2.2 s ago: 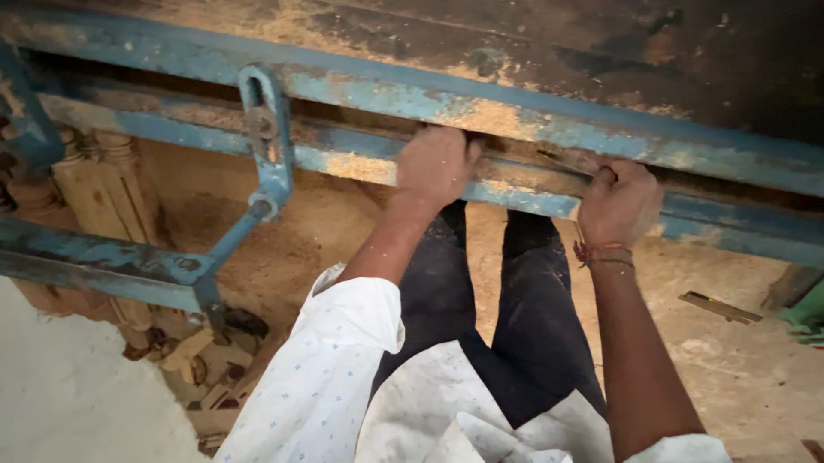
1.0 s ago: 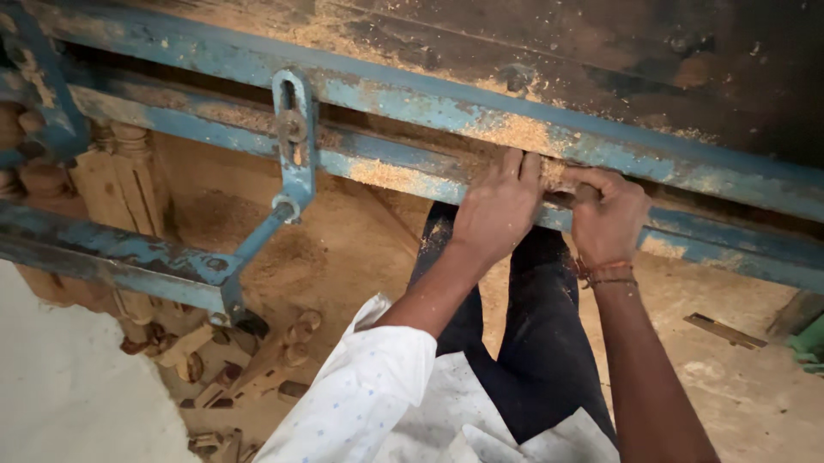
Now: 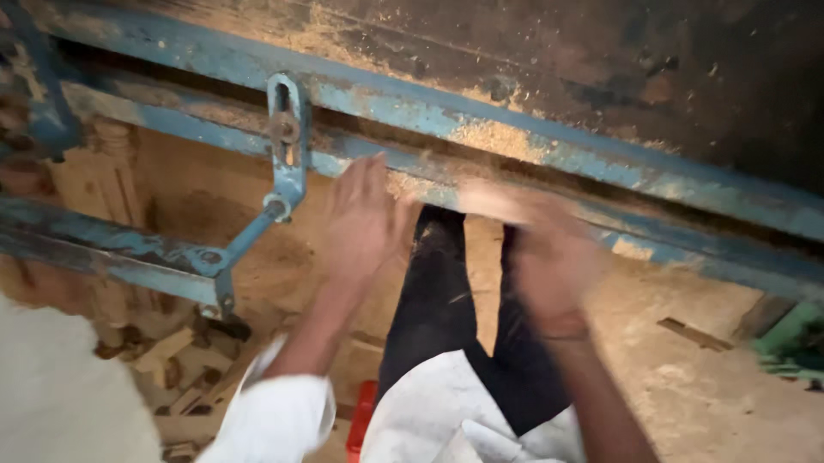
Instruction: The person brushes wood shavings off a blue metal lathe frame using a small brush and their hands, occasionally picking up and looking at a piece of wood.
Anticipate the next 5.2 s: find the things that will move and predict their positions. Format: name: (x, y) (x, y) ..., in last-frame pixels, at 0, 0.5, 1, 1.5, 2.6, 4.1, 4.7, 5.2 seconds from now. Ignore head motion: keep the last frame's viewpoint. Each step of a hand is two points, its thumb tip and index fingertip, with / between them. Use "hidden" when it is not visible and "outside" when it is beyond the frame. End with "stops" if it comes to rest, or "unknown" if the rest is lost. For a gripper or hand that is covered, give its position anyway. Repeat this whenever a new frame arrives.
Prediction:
small pale wood piece: (496, 202) (614, 204) (563, 188) (525, 178) (531, 181) (441, 224) (597, 204) (554, 175)
left hand: (408, 196)/(377, 159) (434, 150)/(401, 142) (475, 167)/(459, 174) (470, 180)/(469, 178) (471, 177)/(471, 176) (380, 186)/(382, 154) (492, 171)/(469, 160) (510, 169)/(489, 169)
right hand: (534, 231)/(527, 206) (646, 221)/(633, 211) (599, 198)/(582, 190) (560, 187)/(546, 173) (566, 188)/(551, 173) (455, 235)/(441, 221) (631, 223)/(620, 210) (585, 185)/(579, 179)

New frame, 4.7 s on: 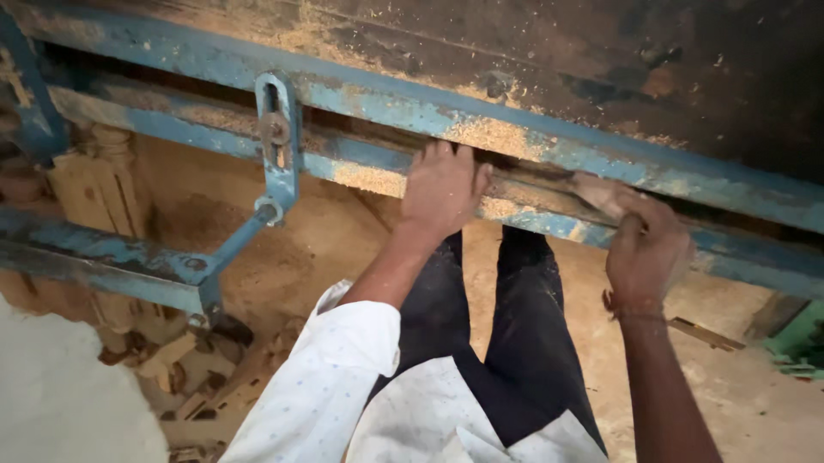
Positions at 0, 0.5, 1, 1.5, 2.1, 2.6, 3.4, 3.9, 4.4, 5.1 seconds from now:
small pale wood piece: (600, 194) (554, 165) (552, 166) (549, 172) (551, 173) (532, 180) (584, 181) (614, 203) (527, 181) (506, 172)
left hand: (487, 165)/(463, 155) (507, 161)/(485, 163) (523, 180)/(513, 168) (533, 163)/(503, 157) (547, 180)/(528, 173) (485, 193)/(488, 158) (457, 160)/(444, 158) (464, 162)/(446, 177) (483, 183)/(465, 182) (487, 189)/(473, 184)
right hand: (636, 212)/(625, 199) (586, 174)/(581, 168) (578, 176)/(568, 163) (569, 176)/(563, 166) (573, 176)/(562, 162) (563, 184)/(543, 173) (631, 201)/(608, 192) (656, 217)/(635, 207) (559, 187)/(548, 180) (531, 174)/(514, 165)

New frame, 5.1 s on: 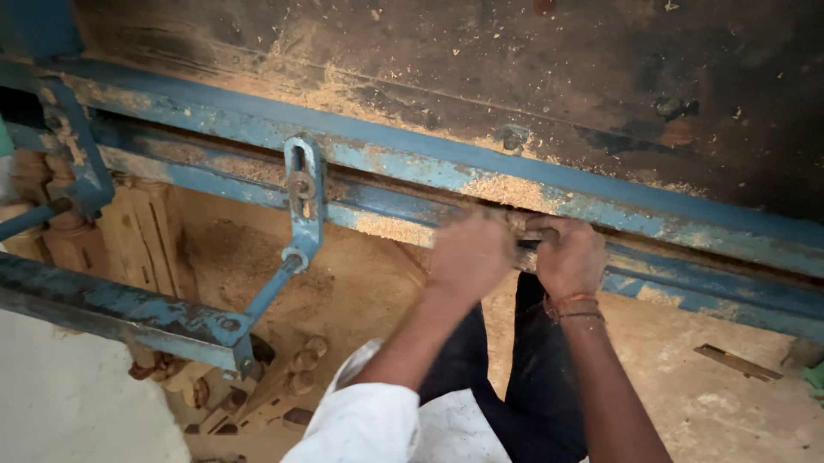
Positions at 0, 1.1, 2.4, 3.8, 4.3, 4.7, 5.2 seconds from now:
small pale wood piece: (525, 226) (526, 235) (500, 228) (726, 310) outside outside (757, 207)
left hand: (506, 246)/(491, 239) (469, 228)/(453, 224) (394, 233)/(392, 198) (589, 231)/(537, 213) (608, 260)/(579, 234) (551, 223)/(504, 149) (466, 222)/(410, 189)
right hand: (551, 229)/(534, 220) (559, 242)/(546, 235) (544, 235)/(526, 227) (770, 350)/(771, 338) outside outside (785, 219)/(784, 209)

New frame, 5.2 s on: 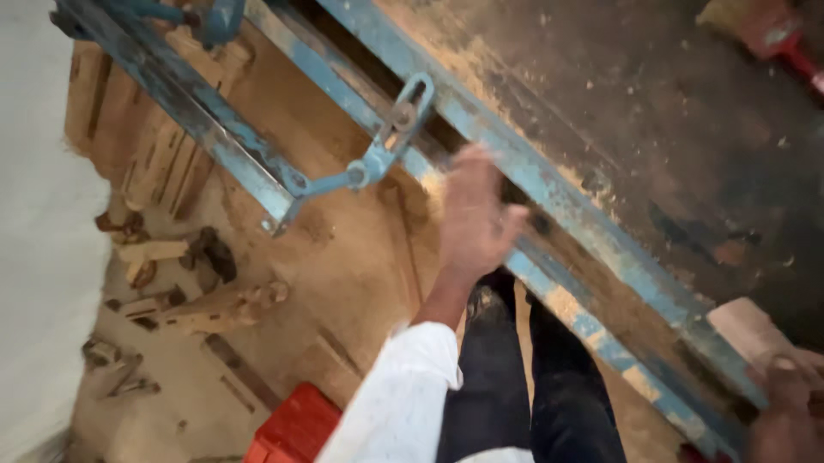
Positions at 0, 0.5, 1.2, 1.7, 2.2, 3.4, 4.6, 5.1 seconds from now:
small pale wood piece: (752, 334) (769, 257) (690, 219) (647, 162) stops
small red-handled brush: (775, 35) (775, 35) (775, 35) (775, 35) (680, 71) (727, 84) outside outside
left hand: (520, 208)/(493, 154) (569, 258)/(540, 199) (637, 352)/(658, 342) (505, 71)/(484, 71) (506, 66)/(489, 76) (493, 69)/(483, 76) (497, 63)/(484, 65) (514, 51)/(495, 23)
right hand: (775, 349)/(774, 345) (811, 292)/(820, 285) (707, 247)/(732, 224) (728, 180)/(743, 158) (726, 108)/(731, 102) (742, 91)/(755, 85) outside outside

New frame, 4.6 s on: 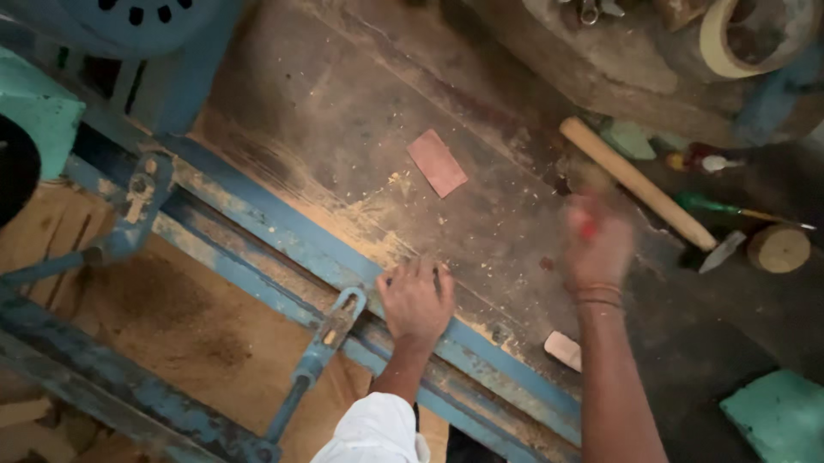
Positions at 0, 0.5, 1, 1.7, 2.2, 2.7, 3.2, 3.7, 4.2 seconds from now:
small pale wood piece: (565, 350) (565, 350) (565, 350) (565, 350) (565, 350) (565, 350) (565, 350) (565, 350) (581, 397)
small red-handled brush: (588, 212) (580, 173) (508, 209) (611, 276) (507, 291) (444, 327) (594, 413) (629, 446) (636, 449)
reddish sandpaper piece: (436, 162) (436, 162) (449, 171) (331, 179) (289, 183) (285, 178) stops
left hand: (442, 267)/(428, 260) (455, 255)/(433, 223) (437, 191)/(427, 154) (350, 200)/(337, 177) (301, 193)/(291, 202) (302, 181)/(286, 204) (304, 177)/(285, 201) (305, 178)/(284, 198) (300, 183)/(279, 199)
right hand: (576, 204)/(583, 207) (543, 170)/(546, 175) (509, 222)/(510, 207) (585, 256)/(590, 242) (492, 301)/(500, 279) (438, 340)/(448, 309) (587, 407)/(594, 388) (570, 414)/(586, 404) (573, 404)/(591, 403)

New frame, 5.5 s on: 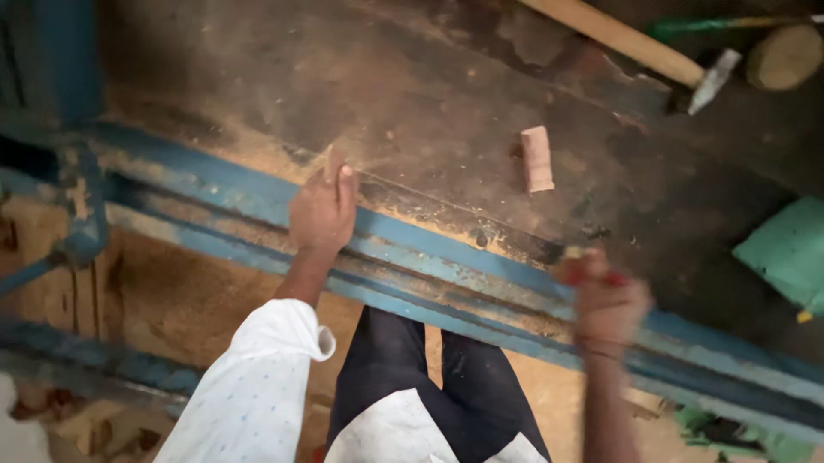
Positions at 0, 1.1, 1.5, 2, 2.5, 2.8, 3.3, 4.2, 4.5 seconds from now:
small red-handled brush: (586, 271) (316, 146) (307, 162) (46, 130) (134, 133) (253, 174) (187, 136) (241, 130) (193, 114)
reddish sandpaper piece: (333, 165) (119, 116) (151, 173) (115, 193) (136, 176) (107, 181) (116, 167) (138, 163) (106, 171)
left hand: (347, 169)/(338, 148) (108, 101)/(77, 98) (146, 168)/(205, 182) (84, 204)/(122, 186) (116, 181)/(189, 186) (73, 189)/(132, 169) (85, 176)/(155, 167) (121, 166)/(193, 172) (86, 178)/(152, 163)
right hand: (575, 256)/(571, 265) (300, 137)/(333, 150) (301, 160)/(316, 159) (47, 126)/(31, 133) (142, 136)/(121, 135) (233, 165)/(247, 174) (185, 150)/(204, 142) (237, 141)/(232, 130) (207, 117)/(220, 119)

